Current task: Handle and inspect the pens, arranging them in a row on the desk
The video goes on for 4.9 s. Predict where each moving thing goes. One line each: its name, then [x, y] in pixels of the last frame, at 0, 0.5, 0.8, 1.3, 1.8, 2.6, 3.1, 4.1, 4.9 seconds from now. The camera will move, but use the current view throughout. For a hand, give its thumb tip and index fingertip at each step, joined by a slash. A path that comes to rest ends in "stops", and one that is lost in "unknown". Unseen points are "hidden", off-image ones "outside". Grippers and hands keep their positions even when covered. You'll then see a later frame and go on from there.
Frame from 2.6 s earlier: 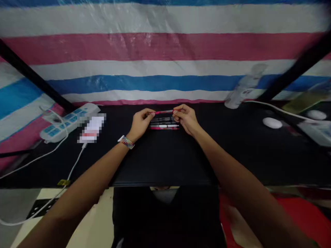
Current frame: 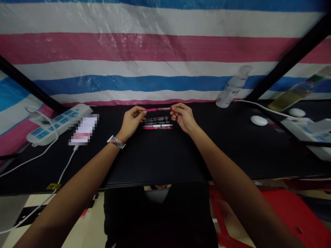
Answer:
left hand: [147, 112]/[146, 112] [145, 110]/[144, 111] [143, 109]/[143, 109] [143, 110]/[143, 109] [143, 110]/[143, 109] [141, 108]/[140, 106] [148, 112]/[146, 116] [148, 109]/[145, 115] [149, 112]/[147, 107]
right hand: [170, 107]/[173, 108] [172, 107]/[174, 107] [174, 105]/[176, 106] [176, 105]/[178, 105] [178, 105]/[180, 105] [181, 106]/[183, 104] [171, 110]/[171, 108] stops

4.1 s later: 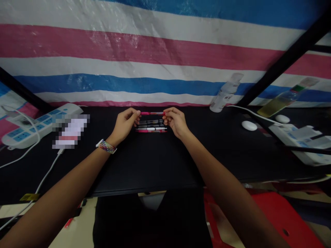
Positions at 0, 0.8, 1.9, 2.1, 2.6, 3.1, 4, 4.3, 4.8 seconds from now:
left hand: [142, 111]/[139, 117] [143, 114]/[141, 109] [144, 115]/[144, 114] [144, 115]/[145, 113] stops
right hand: [164, 112]/[165, 112] [163, 113]/[165, 112] [165, 113]/[165, 113] [165, 113]/[165, 113] [168, 111]/[159, 107] [166, 106]/[161, 106] stops

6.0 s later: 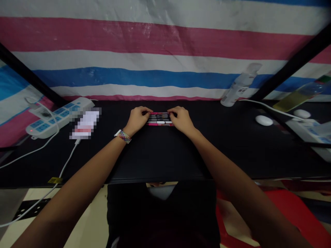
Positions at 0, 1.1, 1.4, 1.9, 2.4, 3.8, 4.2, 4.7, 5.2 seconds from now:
pink pen with clear barrel: [160, 125] [160, 125] [160, 125] [159, 125] [161, 111] [161, 107] [161, 105] [160, 102] [161, 102]
left hand: [148, 113]/[153, 112] [149, 114]/[154, 114] [149, 114]/[154, 114] [149, 107]/[152, 108] [154, 109]/[155, 111] [152, 105]/[151, 109] [149, 102]/[147, 111] [145, 104]/[144, 101] [145, 103]/[143, 101]
right hand: [172, 113]/[165, 112] [166, 118]/[161, 119] [158, 127]/[157, 129] [160, 127]/[158, 128] [168, 109]/[169, 114] [170, 106]/[171, 105] [174, 105]/[174, 103] [181, 104]/[180, 102] [181, 103]/[181, 102]

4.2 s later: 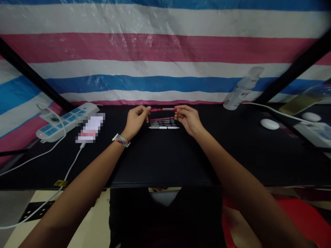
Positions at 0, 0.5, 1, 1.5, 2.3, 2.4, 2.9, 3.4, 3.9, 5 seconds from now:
left hand: [151, 106]/[149, 116] [147, 109]/[146, 105] [148, 108]/[146, 106] [153, 109]/[150, 118] [154, 111]/[154, 106] [151, 109]/[154, 106] [152, 114]/[154, 103] [156, 114]/[156, 113] [157, 114]/[158, 113] [157, 112]/[157, 110]
right hand: [176, 109]/[176, 108] [183, 108]/[183, 106] [183, 107]/[183, 107] [174, 110]/[175, 110] [172, 113]/[173, 110] [172, 113]/[173, 110] [172, 112]/[173, 110] [173, 112]/[173, 111] [173, 113]/[173, 110] [179, 101]/[170, 103]

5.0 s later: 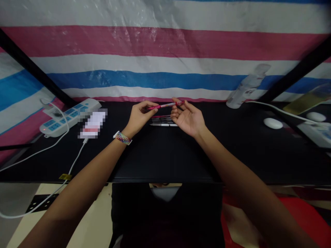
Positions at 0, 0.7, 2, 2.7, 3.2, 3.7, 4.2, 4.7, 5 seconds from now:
pink pen with clear barrel: [164, 116] [164, 116] [164, 116] [164, 116] [165, 115] [165, 114] [166, 117] [171, 123] [169, 123]
pink pen with clear barrel: [165, 105] [165, 107] [166, 128] [167, 128] [167, 128] [166, 124] [167, 127] [171, 133] [168, 135]
white pen with grey grip: [165, 125] [165, 125] [165, 125] [167, 125] [168, 115] [171, 109] [174, 102] [173, 102] [173, 105]
black pen: [164, 119] [164, 119] [164, 119] [164, 119] [164, 119] [165, 118] [167, 120] [171, 126] [168, 127]
black pen: [164, 122] [164, 122] [164, 122] [164, 122] [164, 122] [165, 122] [167, 124] [171, 130] [168, 131]
left hand: [159, 109]/[159, 106] [158, 109]/[158, 108] [162, 127]/[162, 126] [159, 124]/[161, 125] [164, 130]/[165, 115] [164, 128]/[160, 103] [164, 129]/[166, 119] [167, 137]/[170, 127] [163, 117]/[158, 121]
right hand: [181, 98]/[172, 100] [179, 100]/[172, 102] [171, 128]/[170, 129] [176, 125]/[174, 125] [179, 113]/[179, 115] [181, 107]/[182, 109] [185, 102]/[187, 105] [183, 102]/[186, 106] [183, 103]/[185, 108]

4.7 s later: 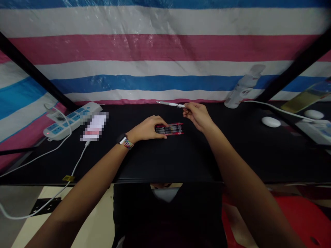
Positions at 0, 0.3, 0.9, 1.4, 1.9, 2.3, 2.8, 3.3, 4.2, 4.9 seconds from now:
white pen with grey grip: [172, 104] [172, 107] [165, 113] [165, 113] [167, 113] [165, 113] [165, 116] [164, 115] [166, 110] [167, 107]
left hand: [167, 138]/[169, 128] [162, 119]/[158, 122] [160, 115]/[162, 113] [161, 115]/[162, 116] [159, 112]/[157, 122] [161, 116]/[160, 115] [161, 116]/[161, 116] [163, 118]/[161, 116] [158, 111]/[157, 116] [157, 110]/[157, 113]
right hand: [182, 103]/[184, 107] [181, 104]/[184, 110] [175, 108]/[174, 112] [173, 109]/[173, 110] [172, 112]/[172, 110] [172, 111]/[171, 110] [168, 115]/[168, 114] [168, 113]/[168, 112] [173, 109]/[172, 107] [174, 107]/[173, 106]

